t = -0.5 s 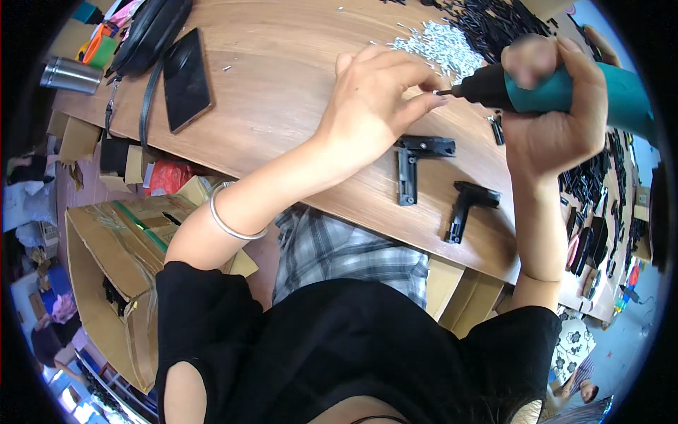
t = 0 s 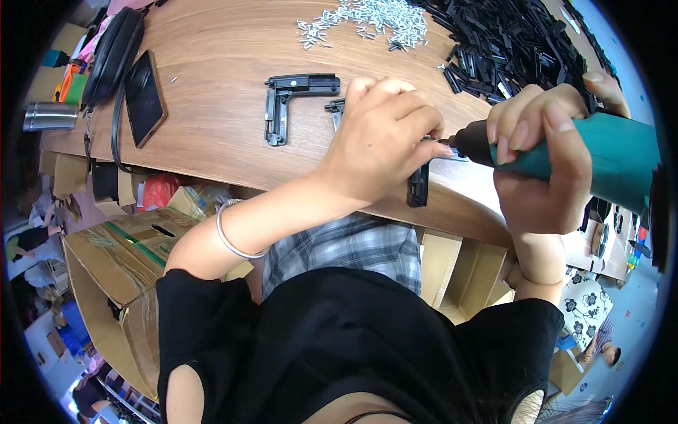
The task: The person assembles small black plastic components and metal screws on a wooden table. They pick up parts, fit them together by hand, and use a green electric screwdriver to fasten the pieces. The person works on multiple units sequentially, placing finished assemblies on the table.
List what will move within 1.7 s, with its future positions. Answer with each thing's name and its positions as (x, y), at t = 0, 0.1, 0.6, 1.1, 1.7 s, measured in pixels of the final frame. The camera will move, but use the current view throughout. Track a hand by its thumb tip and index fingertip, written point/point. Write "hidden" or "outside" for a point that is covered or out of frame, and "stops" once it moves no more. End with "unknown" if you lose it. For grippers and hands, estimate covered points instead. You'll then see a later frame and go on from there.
green electric screwdriver: (567, 152) (568, 157) (563, 149) (578, 134) (609, 165)
black L-shaped plastic assembly: (421, 173) (420, 174) (435, 154) (446, 157) (330, 129)
left hand: (442, 151)/(435, 132) (442, 154)/(435, 136) (436, 168)/(438, 128) (438, 168)/(437, 138) (314, 142)/(307, 89)
right hand: (564, 117)/(576, 51) (564, 117)/(574, 45) (517, 119)/(538, 74) (568, 98)/(582, 67) (592, 144)/(606, 142)

